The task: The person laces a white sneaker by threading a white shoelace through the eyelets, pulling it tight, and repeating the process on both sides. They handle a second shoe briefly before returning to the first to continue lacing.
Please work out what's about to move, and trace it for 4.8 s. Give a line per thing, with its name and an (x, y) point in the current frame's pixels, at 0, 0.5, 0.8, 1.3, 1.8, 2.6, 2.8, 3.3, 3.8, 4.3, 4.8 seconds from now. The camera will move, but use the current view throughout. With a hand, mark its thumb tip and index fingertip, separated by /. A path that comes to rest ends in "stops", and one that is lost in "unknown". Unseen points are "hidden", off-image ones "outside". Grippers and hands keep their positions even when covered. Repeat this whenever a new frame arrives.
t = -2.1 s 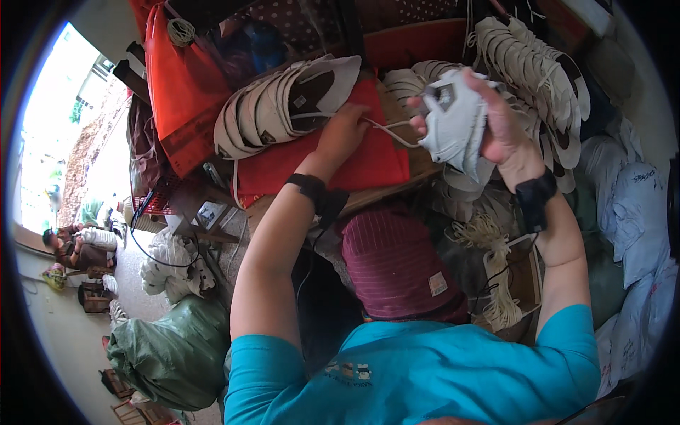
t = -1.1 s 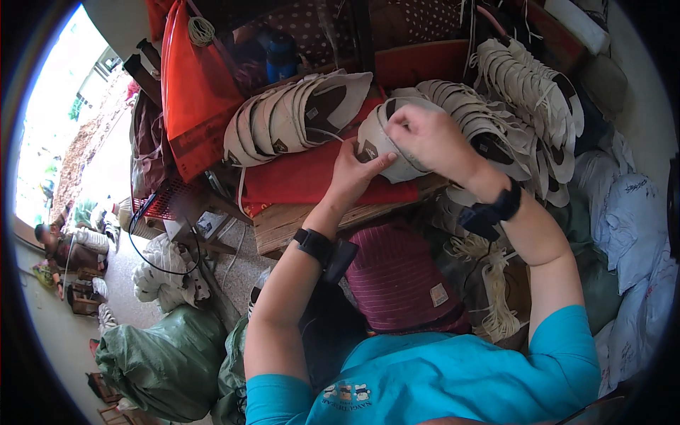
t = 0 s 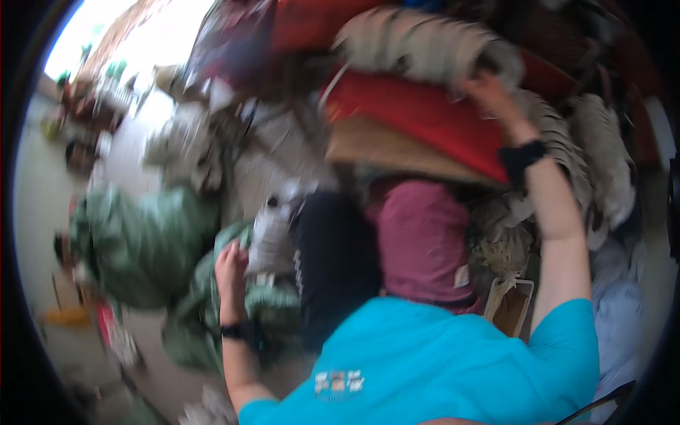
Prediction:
white mesh sneaker upper: hidden (288, 200) (293, 197) (248, 184) (353, 193) (459, 241) (454, 249) (443, 238) (430, 223) stops
left hand: (234, 243)/(239, 240) (279, 234)/(278, 232) (292, 211)/(292, 204) (231, 189)/(236, 184) (283, 269)/(273, 178) (460, 223)/(454, 170) (455, 219)/(442, 184) (432, 193)/(432, 189) (430, 193)/(417, 169) (431, 195)/(415, 172) (435, 202)/(421, 176)
right hand: (459, 83)/(461, 85) (542, 130)/(537, 122) (552, 166)/(548, 159) (483, 183)/(476, 173) (394, 220)/(396, 179) (479, 224)/(516, 180) (467, 219)/(482, 177) (465, 211)/(472, 178) (511, 284)/(504, 284) (495, 290)/(496, 290) (502, 292)/(504, 290)

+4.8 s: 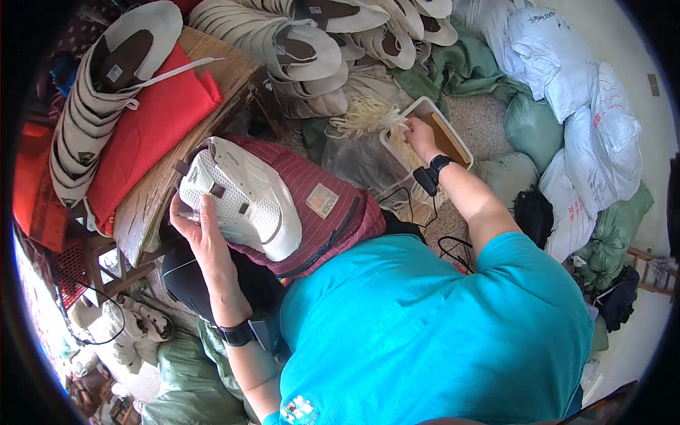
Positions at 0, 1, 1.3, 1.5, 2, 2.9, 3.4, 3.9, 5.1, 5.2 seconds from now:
white mesh sneaker upper: (241, 198) (245, 193) (255, 187) (250, 190) (236, 201) stops
white flat shoelace: hidden (398, 127) (388, 123) (326, 149) (231, 194) (253, 195) (253, 200) (244, 205) (252, 200) (252, 200)
left hand: (201, 198)/(182, 190) (207, 197)/(186, 186) (219, 190)/(193, 177) (212, 194)/(171, 193) (207, 241)/(223, 229) (245, 213)/(241, 208) (248, 219)/(244, 203) (247, 223)/(244, 209) (255, 221)/(241, 206) (255, 221)/(241, 206)
right hand: (406, 129)/(406, 125) (401, 126)/(405, 126) (387, 113)/(382, 119) (330, 134)/(318, 141) (252, 143)/(239, 144) (263, 189)/(259, 187) (262, 195)/(262, 191) (253, 200)/(253, 193) (256, 193)/(258, 187) (256, 193)/(257, 188)

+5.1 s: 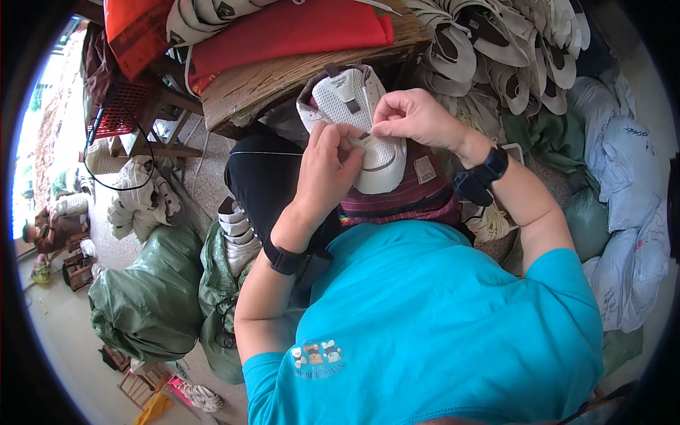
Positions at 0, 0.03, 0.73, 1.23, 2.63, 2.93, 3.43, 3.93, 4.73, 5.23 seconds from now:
white flat shoelace: (369, 135) (369, 135) (369, 136) (373, 136) (389, 130) (375, 132) (373, 131) (364, 134) (366, 133) (371, 128)
left hand: (359, 153)/(356, 134) (359, 153)/(356, 134) (361, 154)/(355, 136) (360, 151)/(356, 139) (267, 151)/(269, 134) (338, 149)/(339, 154) (347, 146)/(341, 152) (348, 150)/(341, 143) (341, 150)/(335, 141) (341, 96)/(340, 105)
right hand: (377, 131)/(380, 128) (377, 131)/(379, 128) (377, 135)/(380, 129) (373, 137)/(373, 130) (539, 128)/(534, 122) (498, 115)/(492, 115) (401, 110)/(395, 121) (383, 128)/(391, 125) (394, 124)/(375, 110) (381, 122)/(383, 111)

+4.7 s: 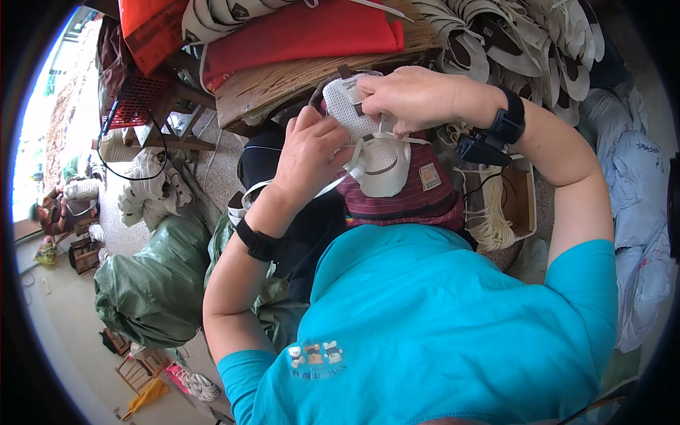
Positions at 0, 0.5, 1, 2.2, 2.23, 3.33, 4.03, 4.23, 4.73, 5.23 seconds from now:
white mesh sneaker upper: (370, 136) (372, 134) (370, 138) (343, 130) (343, 130) (354, 131) (360, 130) stops
white flat shoelace: (374, 138) (379, 134) (370, 133) (420, 135) (419, 135) (264, 100) (286, 96) (303, 115) (356, 137) (364, 131)
left hand: (349, 153)/(343, 145) (349, 101)/(348, 110) (353, 106)/(353, 106) (406, 193)/(435, 183) (412, 212)/(444, 200) (70, 53)/(103, 5) (151, 150)/(154, 146) (169, 184)/(173, 182) (145, 237)/(147, 236) (279, 136)/(290, 131)
right hand: (402, 130)/(384, 115) (389, 127)/(391, 116) (369, 98)/(368, 107) unknown

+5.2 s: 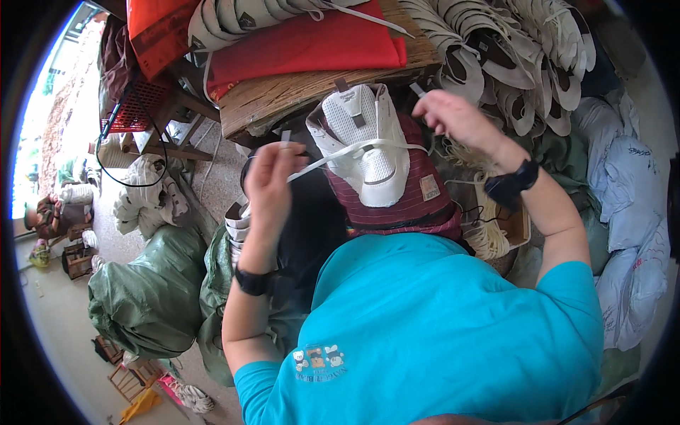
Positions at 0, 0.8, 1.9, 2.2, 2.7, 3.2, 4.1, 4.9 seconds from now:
white flat shoelace: (367, 145) (364, 145) (370, 146) (351, 154) (363, 135) (359, 136) (353, 138) (366, 137)
left hand: (284, 147)/(294, 143) (341, 153)/(338, 161) (339, 123)/(341, 135) (312, 79)/(321, 89) (376, 132)/(401, 127) (151, 161)/(156, 154) (328, 159)/(324, 152) (349, 165)/(352, 152)
right hand: (427, 99)/(418, 111) (386, 138)/(397, 134) (373, 120)/(379, 119) (353, 127)/(348, 129) unknown

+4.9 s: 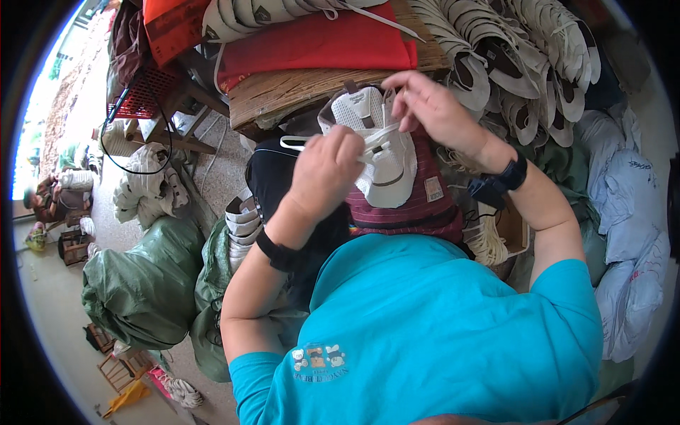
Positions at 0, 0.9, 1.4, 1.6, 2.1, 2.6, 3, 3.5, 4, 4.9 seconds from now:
white flat shoelace: (374, 136) (360, 136) (368, 138) (366, 139) (367, 141) (371, 139) (368, 140) (363, 143) (375, 138) (375, 138)
left hand: (355, 163)/(359, 150) (244, 152)/(256, 152) (336, 141)/(349, 154) (340, 144)/(352, 159) (339, 145)/(334, 157) (337, 148)/(338, 129) (348, 139)/(340, 144) (339, 82)/(350, 98) (360, 131)/(355, 125) (359, 135)/(352, 126)
right hand: (404, 96)/(389, 84) (426, 92)/(418, 87) (402, 121)/(406, 119) (394, 123)/(397, 118) (404, 121)/(388, 108) (402, 122)/(396, 109) (379, 118)/(391, 117) (370, 121)/(370, 116) (389, 112)/(384, 105) (381, 116)/(380, 105)

